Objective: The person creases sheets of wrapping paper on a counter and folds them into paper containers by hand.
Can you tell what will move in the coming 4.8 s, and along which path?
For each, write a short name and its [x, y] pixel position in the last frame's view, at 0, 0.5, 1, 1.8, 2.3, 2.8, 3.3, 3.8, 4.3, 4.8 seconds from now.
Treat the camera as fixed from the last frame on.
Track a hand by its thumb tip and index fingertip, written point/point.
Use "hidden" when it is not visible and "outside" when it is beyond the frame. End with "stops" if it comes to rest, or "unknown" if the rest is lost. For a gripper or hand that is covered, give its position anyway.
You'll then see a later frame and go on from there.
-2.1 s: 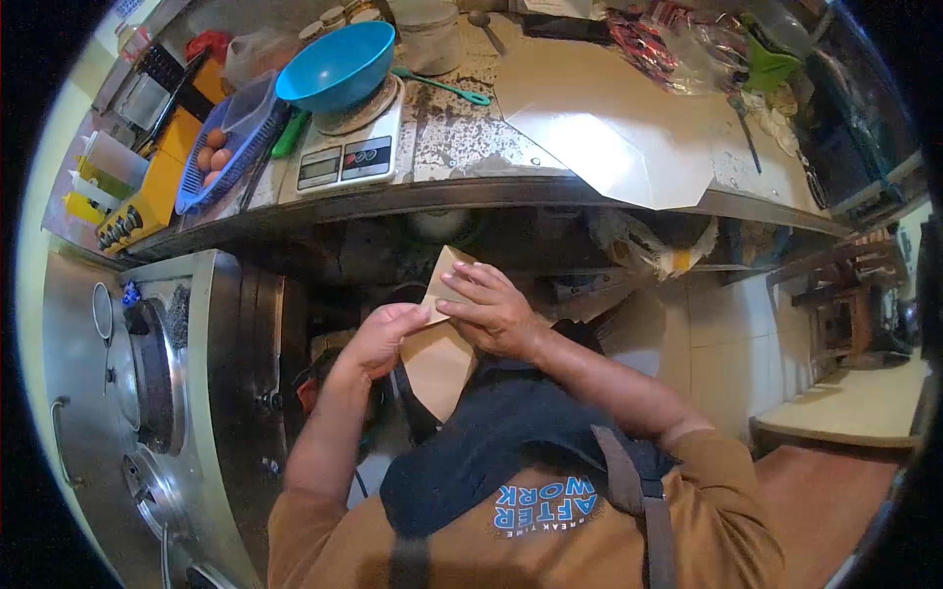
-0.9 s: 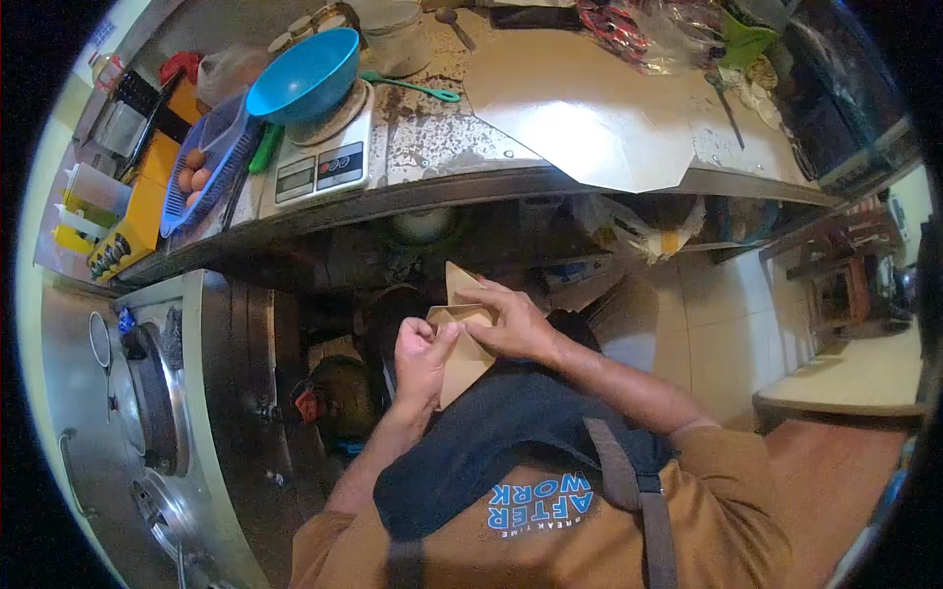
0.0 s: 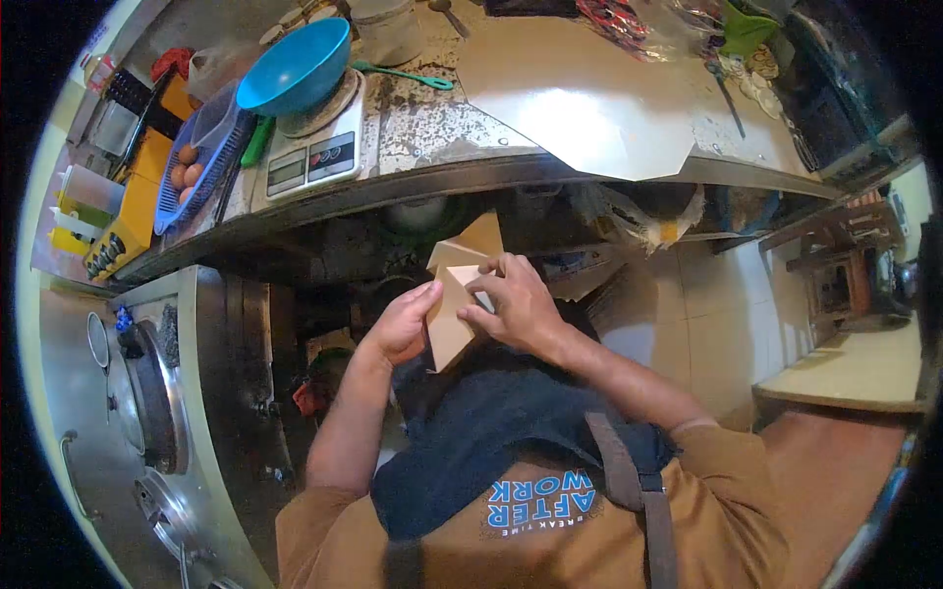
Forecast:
folded brown paper container: [458, 294] [475, 300] [489, 292] [474, 293] [527, 306] [565, 297] [539, 297] [550, 316] [537, 324] [603, 322]
left hand: [434, 281]/[457, 280] [470, 352]/[478, 320] [471, 376]/[472, 347] [457, 348]/[430, 336] [507, 367]/[502, 328] [544, 346]/[545, 259] [464, 287]/[448, 263] [523, 344]/[504, 295] [494, 293]/[500, 299] [555, 355]/[555, 262]
right hand: [466, 316]/[475, 281] [476, 323]/[478, 298] [497, 306]/[509, 291] [495, 354]/[487, 339] [536, 366]/[572, 272] [569, 353]/[584, 290] [588, 333]/[595, 277] [590, 330]/[585, 294] [567, 323]/[575, 293] [681, 317]/[635, 303]

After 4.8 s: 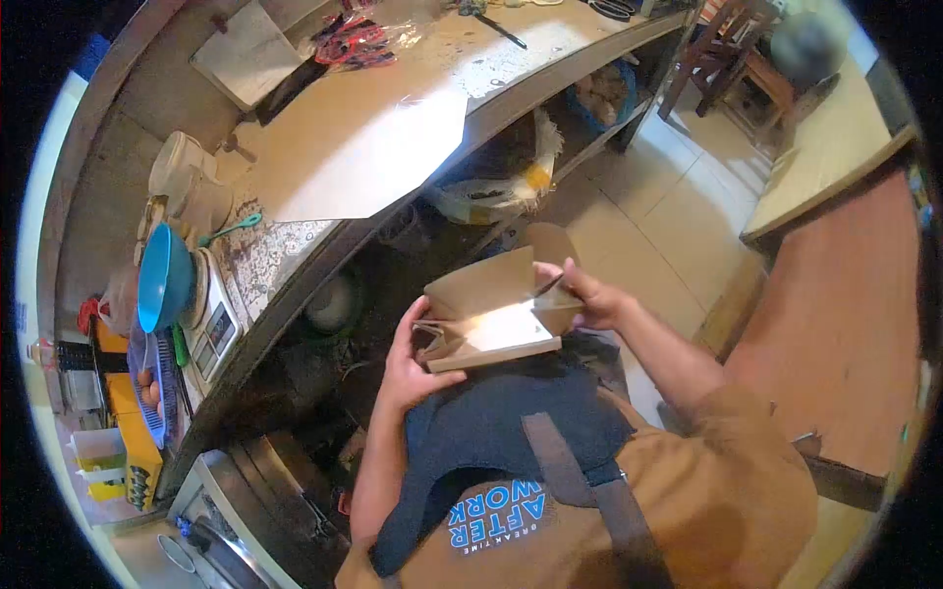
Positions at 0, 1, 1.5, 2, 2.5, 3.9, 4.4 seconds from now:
folded brown paper container: [494, 314] [561, 186] [583, 169] hidden hidden hidden hidden
left hand: [464, 372]/[417, 295] [402, 337]/[395, 320] [379, 372]/[377, 359] [376, 375]/[375, 364] [341, 326]/[325, 308] [304, 226]/[267, 210] [315, 236]/[279, 209]
right hand: [564, 258]/[527, 270] [633, 201]/[634, 179] [657, 195]/[659, 172] [525, 140]/[526, 125] [527, 112]/[543, 93] [312, 164]/[294, 122] [395, 192]/[360, 185]

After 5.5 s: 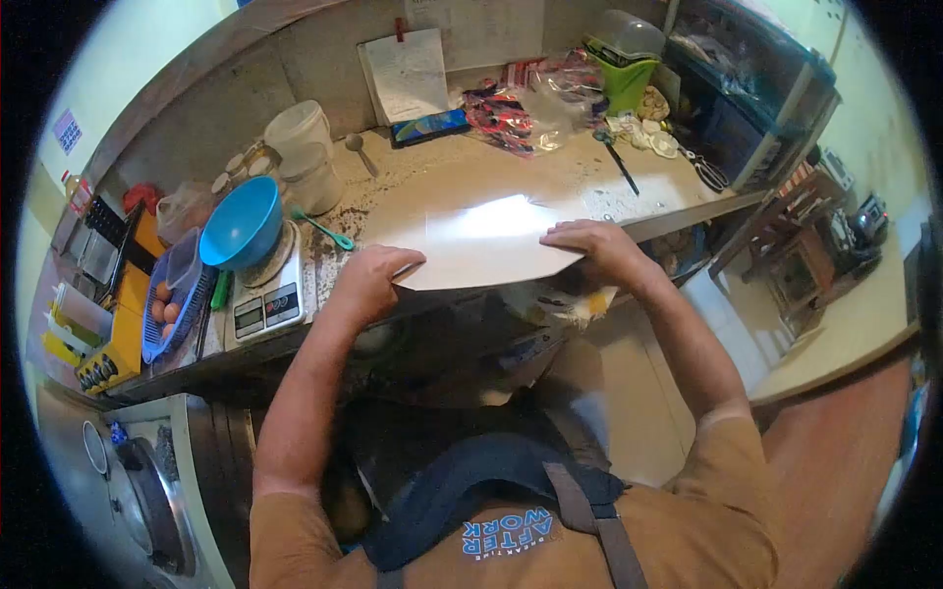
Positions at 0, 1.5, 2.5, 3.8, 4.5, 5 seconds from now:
glossy brown wrapping paper sheet: [479, 225] [488, 220] [512, 224] [468, 234] [464, 206] [464, 212]
left hand: [394, 277]/[419, 259] [450, 242]/[455, 216] [435, 212]/[441, 204] [420, 314]/[434, 294] [417, 277]/[435, 259] [451, 245]/[428, 215]
right hand: [580, 264]/[547, 239] [541, 225]/[552, 193] [458, 221]/[465, 194] [530, 290]/[512, 256] [539, 246]/[523, 245] [500, 241]/[512, 206]

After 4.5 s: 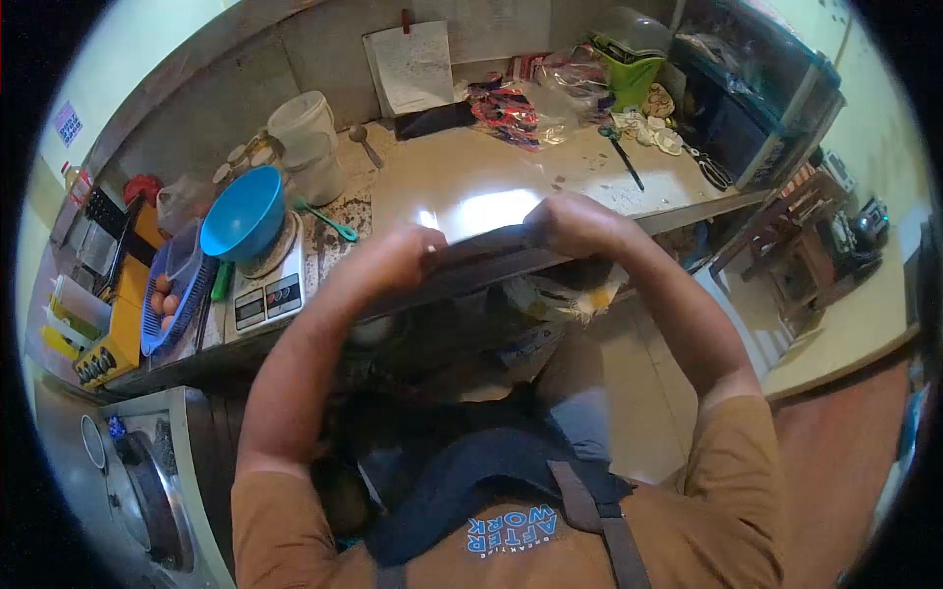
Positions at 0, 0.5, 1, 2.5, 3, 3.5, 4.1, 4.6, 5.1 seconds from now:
glossy brown wrapping paper sheet: [469, 199] [465, 202] [458, 202] [479, 209] [465, 199] [454, 232] [452, 185] [457, 162] [462, 229]
left hand: [422, 268]/[440, 251] [456, 237]/[433, 207] [438, 221]/[442, 199] [445, 285]/[450, 272] [470, 266]/[460, 267] [453, 325]/[454, 318] [343, 233]/[300, 203] [360, 221]/[361, 203] [376, 230]/[350, 202]
right hand: [545, 239]/[529, 238] [506, 233]/[518, 199] [454, 215]/[454, 180] [510, 299]/[502, 273] [508, 264]/[503, 253] [595, 230]/[586, 239] [572, 217]/[571, 191] [563, 193]/[559, 174] [557, 227]/[587, 180]

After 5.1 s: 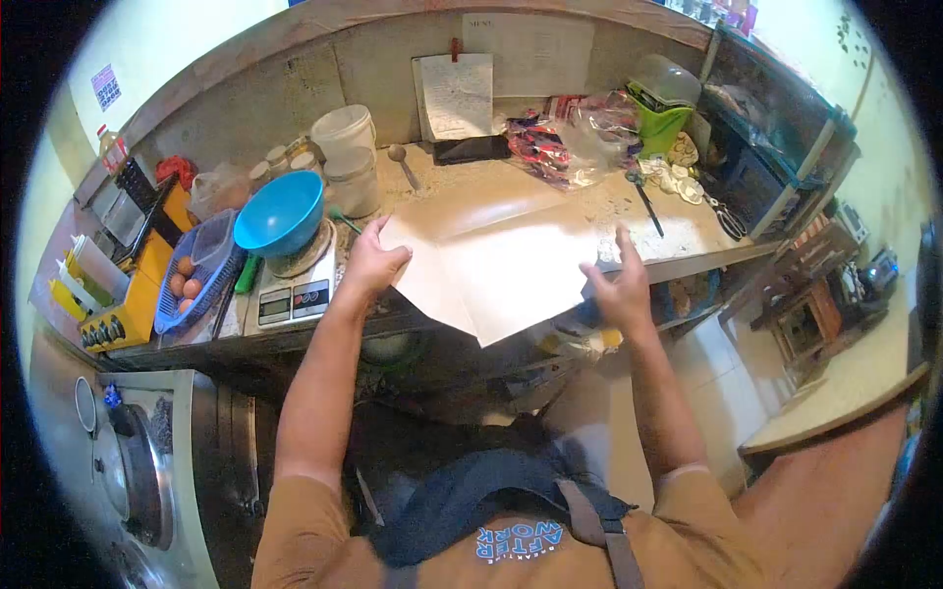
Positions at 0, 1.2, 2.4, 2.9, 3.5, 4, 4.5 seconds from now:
glossy brown wrapping paper sheet: [494, 258] [482, 229] [493, 231] [490, 243] [490, 232] [487, 233] [482, 236]
left hand: [411, 248]/[387, 219] [479, 290]/[456, 278] [472, 316]/[463, 302] [425, 309]/[459, 277] [438, 257]/[430, 243] [454, 241]/[454, 214] [440, 242]/[442, 219]
right hand: [582, 265]/[613, 224] [509, 283]/[520, 266] [487, 306]/[501, 279] [578, 288]/[556, 264] [550, 247]/[567, 237] [516, 243]/[521, 186] [517, 227]/[520, 190]

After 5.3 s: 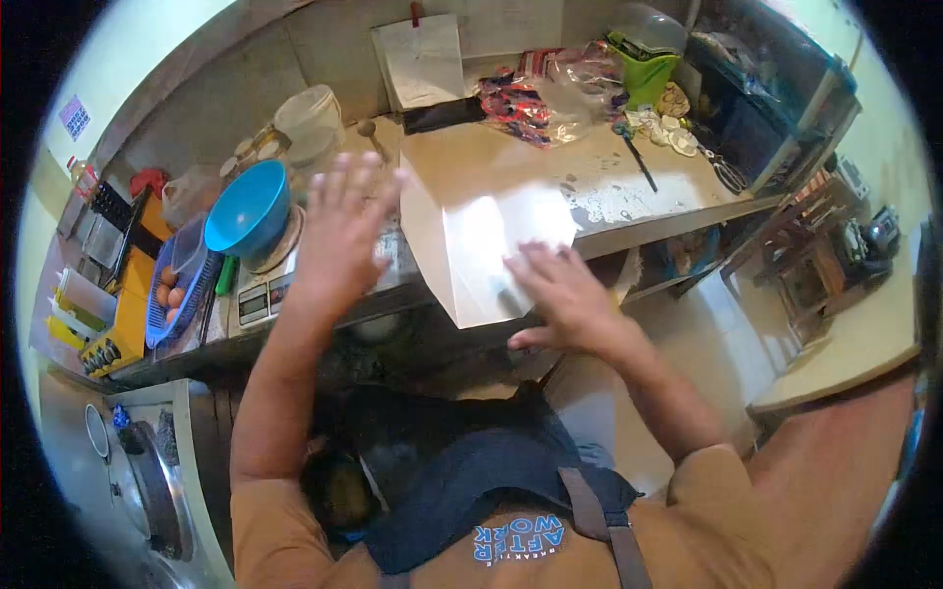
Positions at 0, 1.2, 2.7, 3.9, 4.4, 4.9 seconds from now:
glossy brown wrapping paper sheet: [483, 228] [476, 196] hidden [456, 201] [483, 198] [480, 244]
left hand: [386, 252]/[400, 178] [431, 252]/[433, 226] outside [443, 189]/[426, 113] [462, 229]/[435, 186] [413, 301]/[454, 254]
right hand: [516, 342]/[507, 257] [530, 233]/[546, 222] unknown

